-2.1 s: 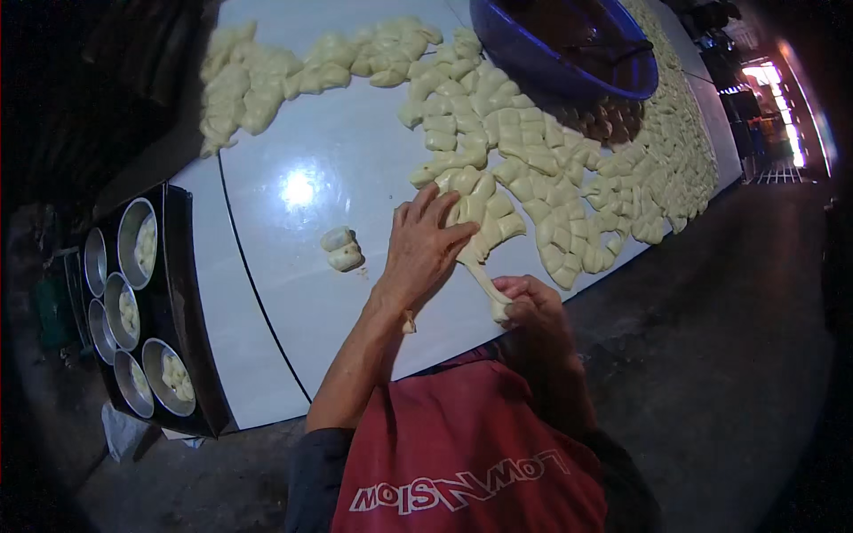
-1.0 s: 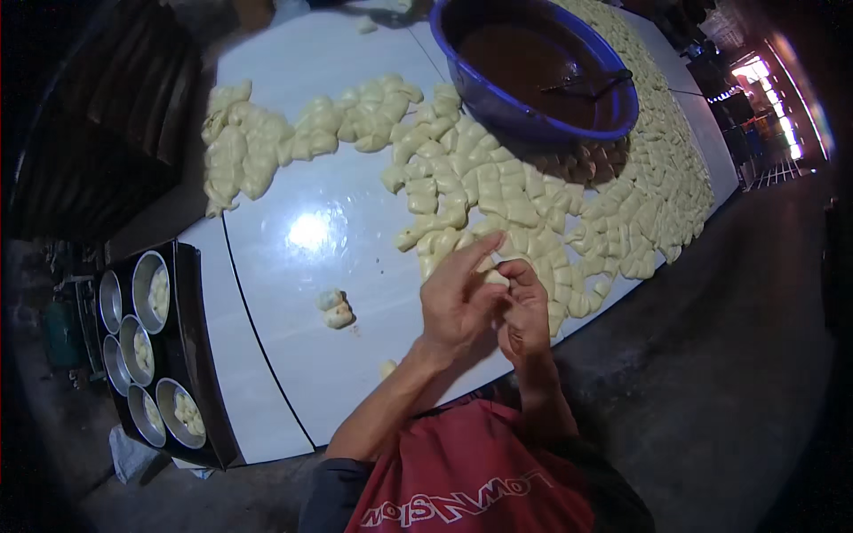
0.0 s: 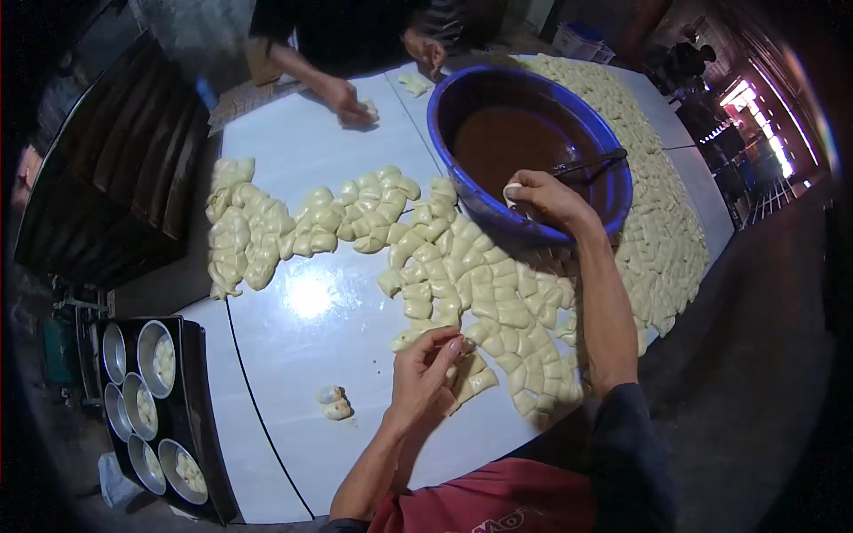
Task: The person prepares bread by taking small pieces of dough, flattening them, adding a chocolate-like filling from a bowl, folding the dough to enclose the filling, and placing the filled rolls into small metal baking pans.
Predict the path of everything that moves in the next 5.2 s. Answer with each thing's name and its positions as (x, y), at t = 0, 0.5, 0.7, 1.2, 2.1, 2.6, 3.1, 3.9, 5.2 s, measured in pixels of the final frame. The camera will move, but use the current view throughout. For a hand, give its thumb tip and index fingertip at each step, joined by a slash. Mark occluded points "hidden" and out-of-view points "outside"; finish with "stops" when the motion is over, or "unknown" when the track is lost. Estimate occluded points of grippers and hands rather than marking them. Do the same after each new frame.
dough piece for a filled roll: (513, 195) (436, 319) (405, 345) (370, 384) (350, 411) (350, 392) (344, 414) stops
dough piece for a filled roll: hidden hidden hidden hidden hidden hidden hidden (507, 411) (516, 365)
left hand: (458, 342)/(460, 329) (418, 328)/(433, 317) (386, 348)/(390, 336) (359, 358)/(365, 347) (345, 399)/(349, 389) (343, 416)/(318, 376) (342, 434)/(320, 393) (448, 404)/(455, 369) (542, 380)/(520, 314)
right hand: (510, 185)/(509, 192) (453, 290)/(446, 273) (412, 356)/(410, 323) (378, 383)/(370, 362) (354, 404)/(358, 394) (360, 390)/(353, 367) (355, 416)/(350, 401) (515, 412)/(513, 389) (523, 360)/(519, 336)

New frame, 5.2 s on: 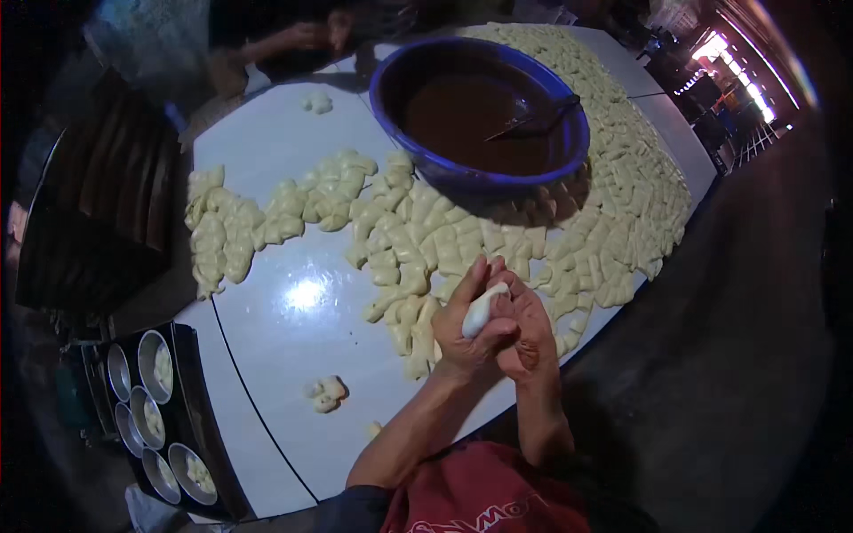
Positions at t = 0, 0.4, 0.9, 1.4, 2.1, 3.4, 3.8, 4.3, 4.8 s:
dough piece for a filled roll: (482, 310) (477, 148) (491, 152) (381, 307) (311, 370) (315, 389) (310, 393) (302, 398) (302, 398)
dough piece for a filled roll: hidden hidden hidden hidden hidden hidden hidden (506, 376) (524, 381)
left hand: (511, 323)/(479, 258) (457, 283)/(456, 267) (455, 285)/(453, 274) (348, 312)/(364, 305) (291, 351)/(302, 342) (305, 393)/(304, 385) (349, 378)/(337, 362) (423, 355)/(421, 346) (423, 349)/(419, 337)
right hand: (489, 304)/(484, 282) (473, 141)/(475, 143) (484, 138)/(483, 141) (391, 296)/(382, 275) (320, 377)/(305, 358) (327, 348)/(326, 339) (447, 356)/(453, 338) (493, 379)/(496, 370) (518, 376)/(517, 364)

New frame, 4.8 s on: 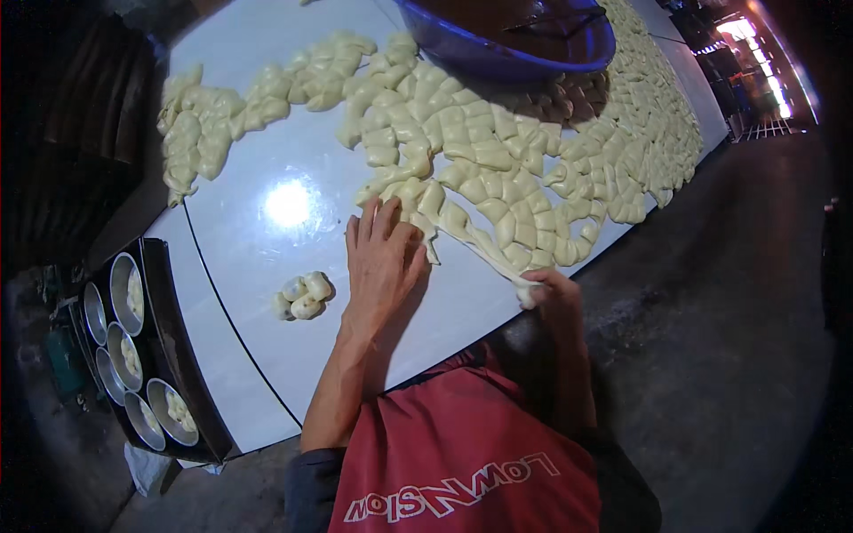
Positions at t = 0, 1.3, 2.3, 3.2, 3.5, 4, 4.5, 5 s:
dough piece for a filled roll: (529, 292) (527, 275) (511, 194) (493, 39) (464, 74) (347, 188) (320, 239) (341, 280)
left hand: (419, 247)/(415, 232) (479, 267)/(485, 263) (554, 227)/(510, 135) (448, 183)/(441, 170) (442, 123)/(456, 114) (340, 197)/(344, 182) (306, 212)/(312, 201) (331, 273)/(339, 249)
right hand: (523, 286)/(522, 272) (523, 279)/(519, 269) (517, 181)/(515, 160) (482, 36)/(484, 40) (457, 43)/(449, 36) (364, 209)/(351, 179) (331, 244)/(318, 219) (335, 266)/(346, 252)

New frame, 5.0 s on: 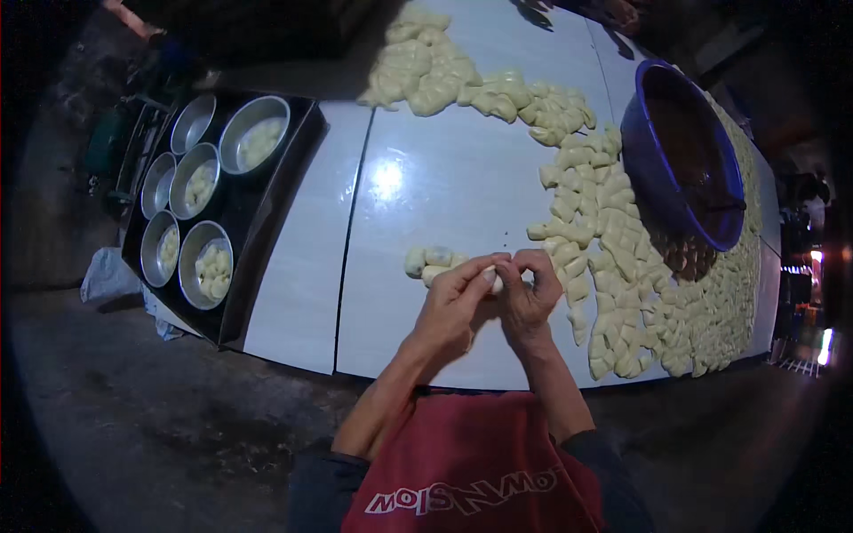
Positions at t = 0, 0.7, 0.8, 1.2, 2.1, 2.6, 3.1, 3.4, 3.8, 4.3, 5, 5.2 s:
dough piece for a filled roll: (494, 280) (434, 235) stops
dough piece for a filled roll: hidden hidden hidden hidden (603, 373) (600, 325) (634, 285) (687, 188) (665, 183) (657, 177) (544, 220) (536, 227)
small dough scrap: (460, 336) (460, 336) (460, 336) (504, 335) hidden hidden hidden hidden hidden hidden hidden hidden
left hand: (494, 269)/(505, 255) (420, 227)/(420, 212) (431, 238)/(427, 222) (460, 274)/(459, 257) (579, 328)/(588, 306) (593, 317)/(595, 309) (652, 308)/(638, 233) (623, 256)/(616, 226) (607, 249)/(605, 240) (621, 225)/(618, 213) (532, 217)/(530, 204) (542, 213)/(537, 203)
right hand: (498, 266)/(511, 262) (453, 239)/(451, 227) (476, 276)/(478, 261) (499, 335)/(500, 319) (615, 361)/(619, 340) (594, 327)/(598, 318) (649, 274)/(643, 261) (694, 179)/(690, 176) (657, 177)/(654, 175) (668, 159)/(662, 154) (541, 234)/(551, 214) (540, 224)/(536, 214)

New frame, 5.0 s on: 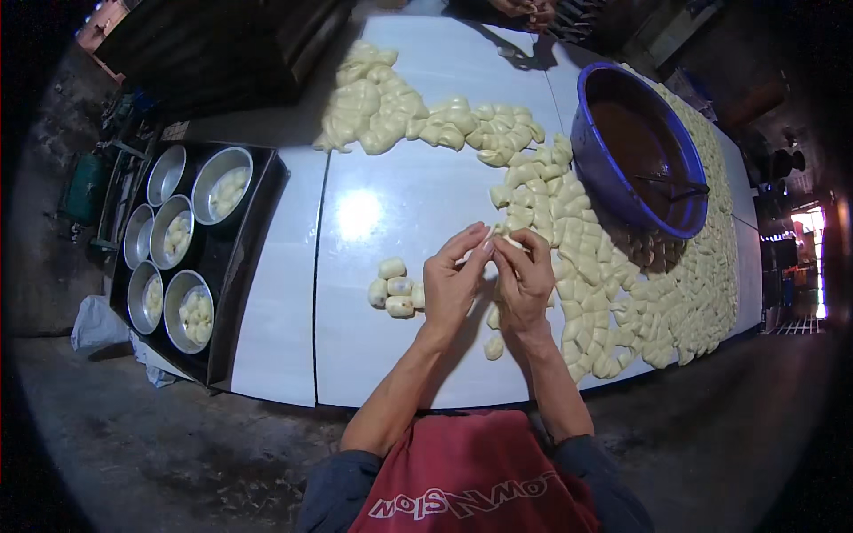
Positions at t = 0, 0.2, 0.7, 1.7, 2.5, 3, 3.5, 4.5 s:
dough piece for a filled roll: (494, 240) (487, 248) (488, 264) (417, 270) hidden hidden hidden hidden
cluster of filled dough rolls: (397, 289) (397, 289) (397, 289) (397, 289) (364, 284) (140, 231) (162, 238) (161, 240)
left hand: (483, 239)/(481, 226) (490, 234)/(487, 225) (475, 262)/(478, 248) (386, 306)/(352, 263) (359, 306)/(351, 255) (142, 250)/(138, 214) (161, 258)/(153, 237) (169, 253)/(162, 246)
right hand: (493, 254)/(500, 234) (490, 245)/(486, 235) (481, 273)/(488, 255) (429, 267)/(429, 257) (378, 266)/(373, 262) (144, 215)/(149, 212) (166, 236)/(161, 221) (157, 235)/(158, 219)

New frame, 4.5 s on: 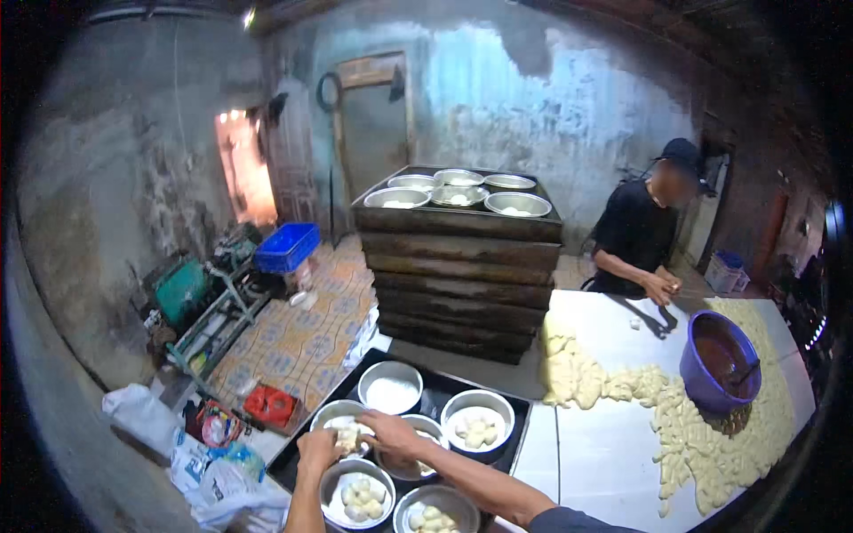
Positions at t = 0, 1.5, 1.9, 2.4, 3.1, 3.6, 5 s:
dough piece for a filled roll: hidden (679, 476) (688, 489) (698, 477) (726, 379) (723, 378) (645, 469)
left hand: (344, 449)/(334, 439) (664, 488)/(670, 471) (687, 490)/(681, 474) (699, 477)/(691, 467) (693, 454)/(684, 443) (683, 449)/(677, 448) (645, 467)/(641, 463)
right hand: (359, 433)/(357, 417) (675, 495)/(680, 483) (693, 480)/(687, 477) (696, 480)/(698, 471) (728, 371)/(725, 373) (723, 375)/(720, 378) (644, 481)/(649, 461)

